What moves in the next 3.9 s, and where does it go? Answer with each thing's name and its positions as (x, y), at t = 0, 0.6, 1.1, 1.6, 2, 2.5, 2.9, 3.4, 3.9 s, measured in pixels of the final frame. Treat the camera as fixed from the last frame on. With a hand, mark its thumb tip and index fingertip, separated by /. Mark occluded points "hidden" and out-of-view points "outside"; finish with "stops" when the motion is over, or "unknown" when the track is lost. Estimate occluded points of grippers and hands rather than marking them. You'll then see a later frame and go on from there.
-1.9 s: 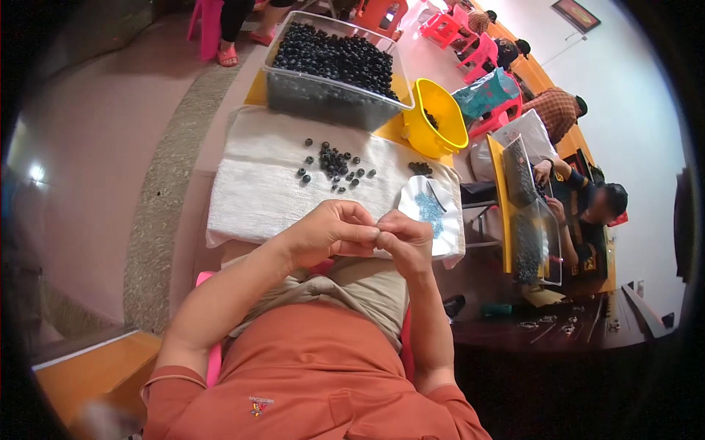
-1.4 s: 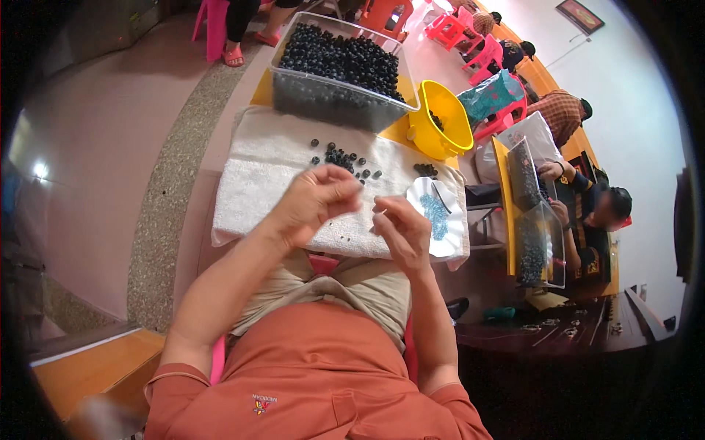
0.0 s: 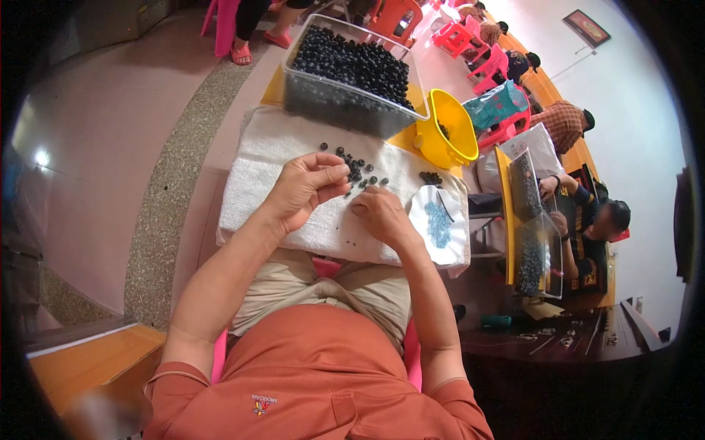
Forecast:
left hand: (339, 167)/(341, 163) (342, 169)/(342, 166) (345, 173)/(344, 169) (346, 175)/(345, 171) (346, 175)/(345, 171) (355, 188)/(355, 183) (364, 202)/(366, 196) (368, 207)/(369, 204) (371, 214)/(366, 205)
right hand: (359, 208)/(357, 207) (370, 210)/(362, 205) (368, 214)/(365, 212) (371, 214)/(364, 212) (370, 216)/(363, 213) (374, 205)/(371, 199) (382, 202)/(377, 195) (388, 204)/(384, 198) (381, 214)/(378, 211)

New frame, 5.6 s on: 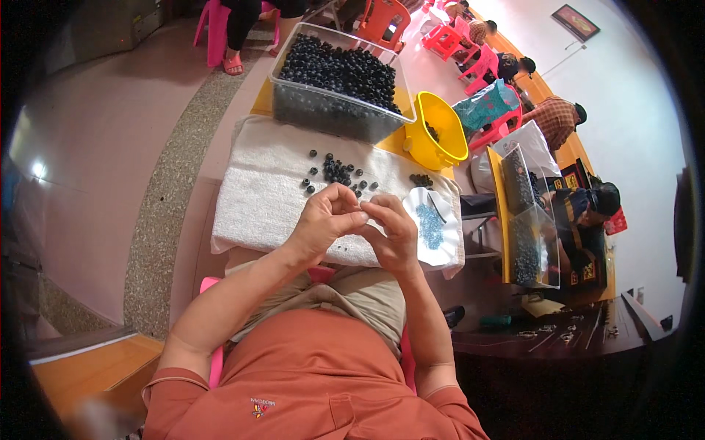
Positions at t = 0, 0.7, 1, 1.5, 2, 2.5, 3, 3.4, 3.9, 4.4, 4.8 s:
left hand: (362, 216)/(354, 205) (366, 226)/(357, 214) (368, 221)/(359, 210) (371, 223)/(360, 214) (370, 219)/(373, 215) stops
right hand: (358, 230)/(363, 206) (363, 237)/(364, 215) (362, 233)/(367, 209) (362, 239)/(371, 215) (370, 230)/(380, 212) (367, 235)/(379, 216) (376, 236)/(375, 218) (378, 230)/(381, 220) (388, 221)/(389, 209) stops

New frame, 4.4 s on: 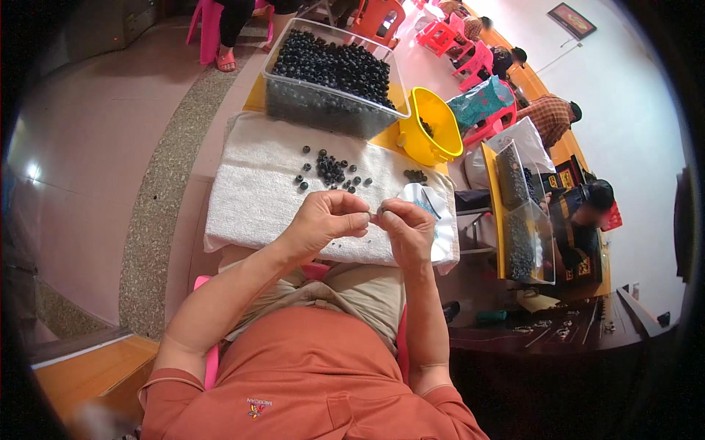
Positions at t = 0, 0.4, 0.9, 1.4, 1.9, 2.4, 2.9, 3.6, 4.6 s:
round black bead: (380, 211) (377, 211) (374, 215) (372, 220) (370, 232) hidden hidden (369, 228) hidden
left hand: (365, 217)/(367, 211) (366, 219)/(367, 213) (366, 221)/(369, 214) (369, 226)/(369, 217) (367, 236)/(364, 225) (367, 228)/(361, 218) (368, 232)/(362, 221) (368, 230)/(358, 220) (350, 204)/(342, 203)
right hand: (385, 215)/(384, 206) (383, 216)/(382, 206) (377, 223)/(377, 214) (377, 225)/(376, 216) (375, 236)/(371, 227) (361, 239)/(366, 217) (366, 236)/(367, 217) (364, 232)/(381, 207) (455, 134)/(459, 127)

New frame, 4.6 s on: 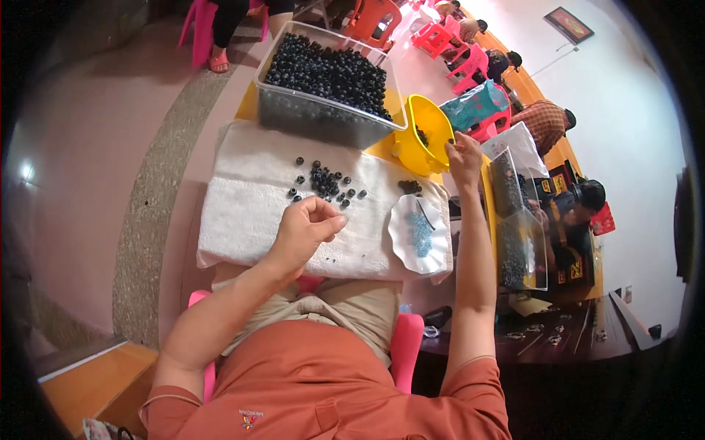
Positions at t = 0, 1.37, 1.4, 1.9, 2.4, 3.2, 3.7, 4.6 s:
round black bead: (361, 194) (347, 211) (345, 213) (347, 218) (350, 221) (353, 229) hidden hidden
left hand: (345, 220)/(336, 218) (338, 205)/(336, 202) (337, 205)/(336, 202) (342, 209)/(342, 208) (343, 215)/(341, 212) (346, 224)/(347, 220) stops
right hand: (451, 143)/(455, 136) (351, 216)/(350, 205) (347, 220)/(348, 207) (343, 225)/(349, 211) (348, 229)/(350, 215) (355, 238)/(358, 227) (416, 245)/(416, 238) (411, 243)/(408, 238)

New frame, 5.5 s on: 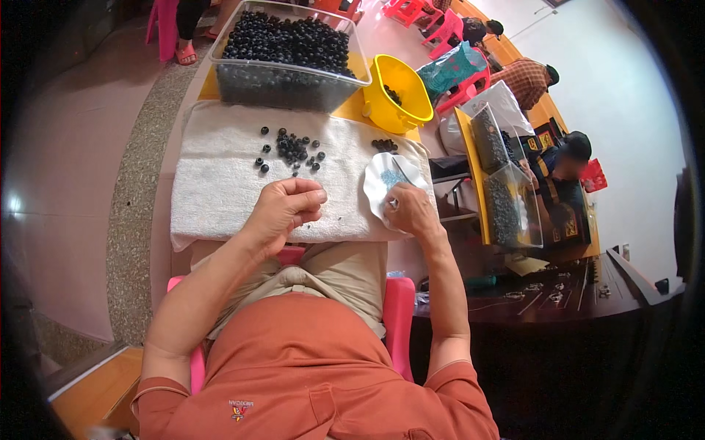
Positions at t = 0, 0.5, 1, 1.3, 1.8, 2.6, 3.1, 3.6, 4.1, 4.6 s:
left hand: (320, 192)/(320, 190) (320, 193)/(319, 192) (323, 196)/(322, 194) (323, 198)/(322, 196) (324, 198)/(322, 196) (332, 210)/(334, 207) (332, 208)/(334, 207) (278, 148)/(282, 140) (275, 144)/(277, 139) (281, 151)/(283, 147)
right hand: (390, 204)/(389, 201) (386, 203)/(385, 200) (384, 198)/(384, 194) (386, 198)/(388, 195) (383, 199)/(383, 192) (344, 217)/(346, 211) (341, 218)/(339, 208) (317, 185)/(314, 173) (301, 178)/(303, 173) (317, 177)/(315, 168)

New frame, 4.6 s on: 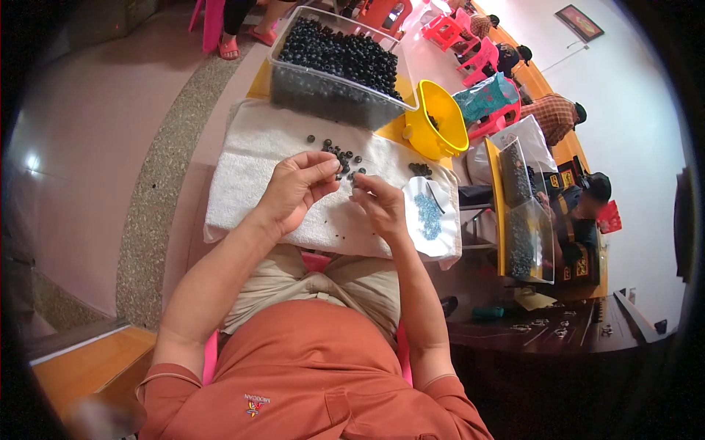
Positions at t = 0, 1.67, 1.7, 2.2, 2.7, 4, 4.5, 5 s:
round black bead: hidden hidden hidden hidden hidden (364, 198) (389, 193) (399, 189)
left hand: (330, 162)/(332, 158) (351, 188)/(352, 185) (352, 189)/(352, 185) (353, 193)/(351, 188) (354, 197)/(346, 192) (359, 196)/(356, 195) (347, 174)/(344, 178) (348, 177)/(345, 180)
right hand: (356, 192)/(355, 182) (354, 202)/(361, 181) (354, 201)/(361, 181) (356, 203)/(361, 186) (355, 204)/(364, 189) (359, 204)/(376, 181) (381, 197)/(414, 177) (392, 193)/(418, 179)

